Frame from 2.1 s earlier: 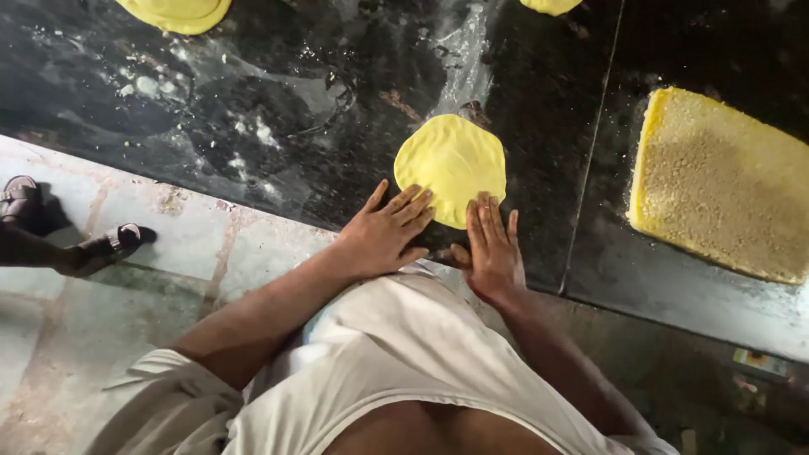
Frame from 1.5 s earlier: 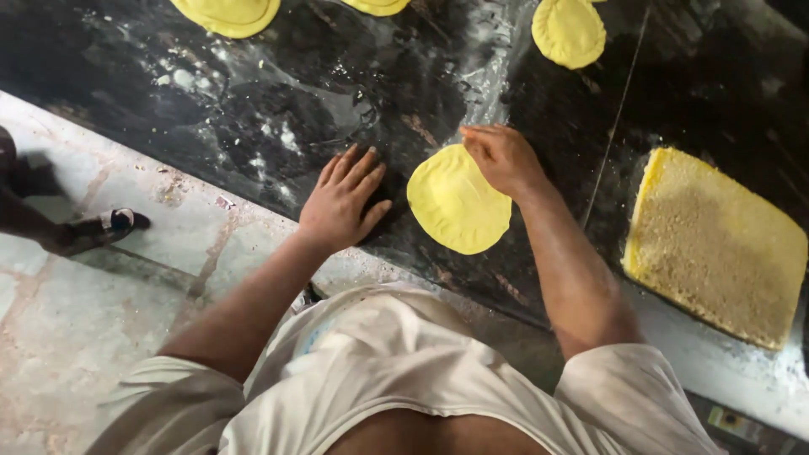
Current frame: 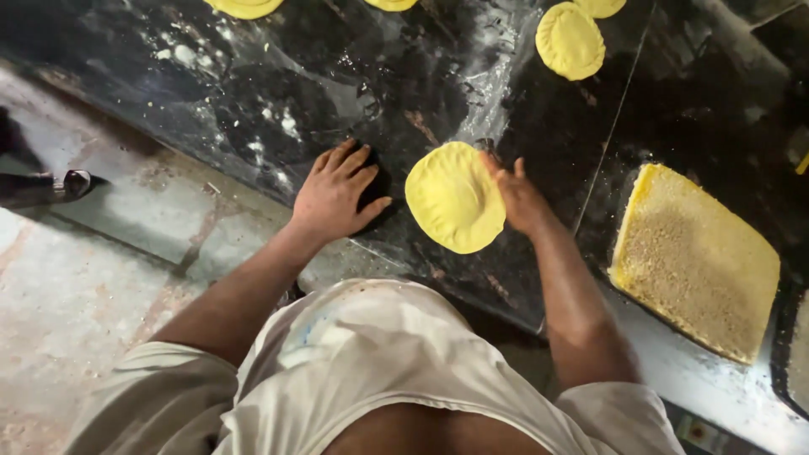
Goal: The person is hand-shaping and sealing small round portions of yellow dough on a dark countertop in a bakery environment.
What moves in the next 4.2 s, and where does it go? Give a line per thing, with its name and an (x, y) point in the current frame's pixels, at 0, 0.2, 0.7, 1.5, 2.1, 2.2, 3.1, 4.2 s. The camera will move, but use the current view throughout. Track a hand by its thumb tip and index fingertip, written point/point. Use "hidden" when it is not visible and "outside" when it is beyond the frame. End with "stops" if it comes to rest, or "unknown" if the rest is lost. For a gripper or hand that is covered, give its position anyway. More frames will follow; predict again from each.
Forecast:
left hand: (386, 202)/(372, 168) (386, 199)/(372, 165) (387, 201)/(375, 170) (383, 201)/(373, 173) (381, 203)/(373, 176) (381, 202)/(373, 176) (375, 207)/(374, 181) (372, 213)/(374, 192)
right hand: (493, 179)/(481, 155) (489, 200)/(484, 173) (507, 191)/(506, 175) (485, 166)/(491, 156) (487, 184)/(491, 172) (491, 190)/(491, 181) (493, 198)/(508, 183) (499, 214)/(513, 211)

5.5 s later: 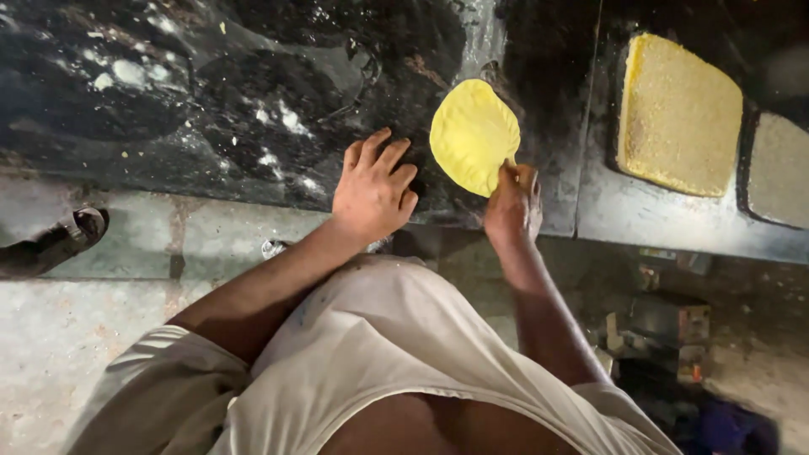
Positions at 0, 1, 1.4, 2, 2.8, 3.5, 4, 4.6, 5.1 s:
round filled yellow dough pastry: (474, 136) (472, 140) (478, 136) (490, 144) (463, 160) (525, 169) (482, 156) (460, 155) (459, 155)
left hand: (409, 191)/(408, 173) (412, 194)/(410, 177) (415, 191)/(412, 176) (422, 184)/(426, 172) (496, 151)/(477, 121) (535, 158)/(525, 115) (408, 126)/(390, 90) (414, 141)/(393, 108) (409, 148)/(397, 120)
right hand: (502, 182)/(506, 164) (503, 181)/(512, 178) (507, 175)/(514, 175) (558, 186)/(559, 183) (568, 196)/(566, 194) (562, 195)/(559, 192) (542, 142)/(542, 123) (495, 116)/(495, 95) (505, 147)/(494, 131)

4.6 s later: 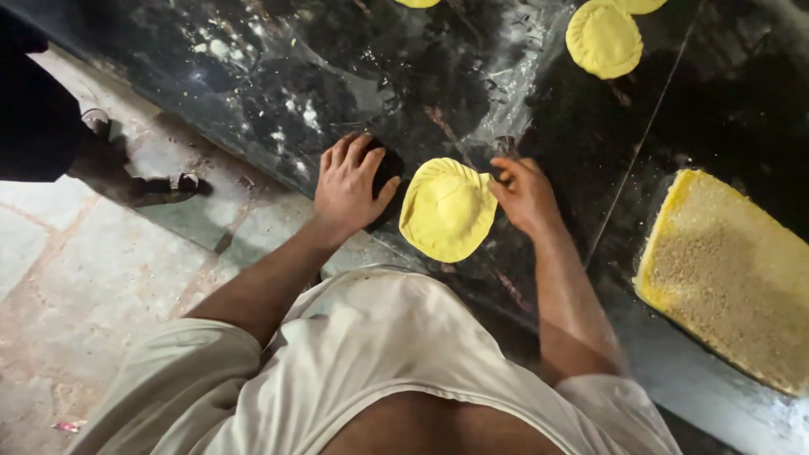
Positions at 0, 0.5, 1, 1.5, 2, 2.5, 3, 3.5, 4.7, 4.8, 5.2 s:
round filled yellow dough pastry: (447, 209) (448, 209) (449, 211) (449, 210) (452, 210) (454, 210) (454, 205) (450, 201) (454, 208) (450, 209) (474, 218)
left hand: (394, 180)/(379, 148) (390, 186)/(382, 159) (389, 191)/(382, 162) (389, 189)/(384, 161) (387, 191)/(384, 167) (389, 193)/(388, 169) (388, 190)/(387, 169) (390, 198)/(389, 174) (475, 196)/(478, 154) (476, 198)/(466, 169) (488, 223)/(501, 188)
right hand: (492, 182)/(495, 162) (500, 214)/(490, 196) (491, 222)/(487, 209) (493, 222)/(495, 211) (489, 220)/(496, 214) (496, 219)/(501, 213) (480, 241)/(487, 229) (463, 253)/(471, 237) (558, 242)/(559, 238) stops

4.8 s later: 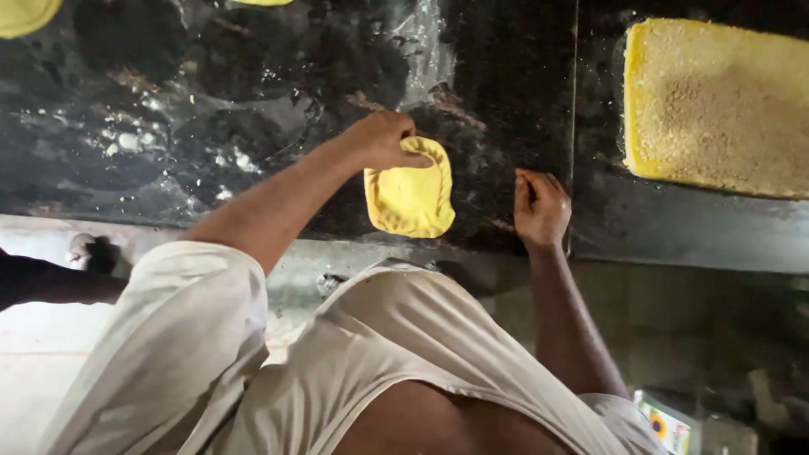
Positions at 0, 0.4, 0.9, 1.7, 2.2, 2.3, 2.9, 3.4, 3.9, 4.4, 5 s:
round filled yellow dough pastry: (408, 187) (424, 194) (416, 169) (403, 173) (407, 178) (406, 177) (415, 177) (421, 179) (419, 177) stops
left hand: (425, 167)/(407, 140) (438, 194)/(438, 153) (344, 163)/(319, 138) (335, 178)/(310, 158) (335, 191)/(320, 168) (337, 188)/(323, 166) (352, 190)/(340, 171) (352, 196)/(342, 178) stops
right hand: (522, 177)/(522, 171) (525, 178)/(522, 171) (498, 170)/(493, 154) (424, 138)/(421, 127) (433, 138)/(432, 115) (432, 147)/(435, 135) (450, 156)/(452, 148) (460, 169)/(465, 153) (460, 175)/(468, 161) (461, 174)/(469, 161) (455, 180)/(465, 170)

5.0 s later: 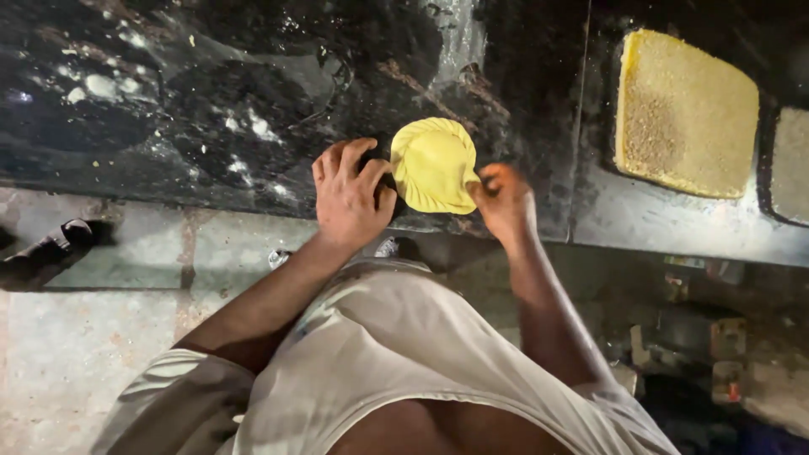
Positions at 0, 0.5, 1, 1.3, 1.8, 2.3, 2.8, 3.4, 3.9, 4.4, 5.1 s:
round filled yellow dough pastry: (434, 166) (440, 165) (453, 166) (442, 164) (485, 156) (460, 165) (454, 165) stops
left hand: (385, 186)/(387, 167) (391, 185)/(394, 164) (462, 150)/(456, 98) (453, 158)/(449, 123) (474, 146)/(451, 104) (389, 143)/(366, 115) (384, 155)/(370, 133) (385, 158)/(373, 140) (384, 161)/(375, 147) (384, 162)/(375, 151) (387, 165)/(380, 151)
right hand: (473, 181)/(483, 172) (483, 194)/(482, 184) (559, 188)/(564, 177) (560, 190)/(562, 179) (556, 191)/(558, 178) (504, 144)/(506, 111) (483, 123)/(483, 106) (491, 139)/(485, 127) (499, 165)/(488, 150) (505, 185)/(493, 165) (509, 172)/(500, 161)

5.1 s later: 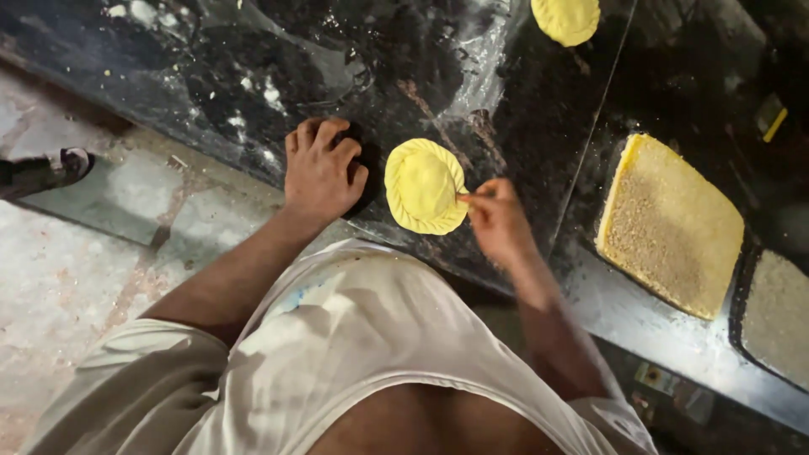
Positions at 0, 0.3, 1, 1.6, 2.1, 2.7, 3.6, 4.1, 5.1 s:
left hand: (360, 167)/(355, 152) (361, 168)/(356, 155) (359, 165)/(355, 156) (364, 166)/(360, 156) (366, 168)/(363, 157) (369, 173)/(365, 161) (371, 174)/(368, 164) (374, 176)/(369, 163) (378, 179)/(375, 156)
right hand: (478, 207)/(471, 194) (461, 202)/(466, 196) (462, 209)/(467, 203) (477, 219)/(469, 206) (469, 221)/(458, 204) (473, 230)/(464, 206) (465, 231)/(465, 204) (515, 190)/(512, 175) (429, 148)/(429, 119)

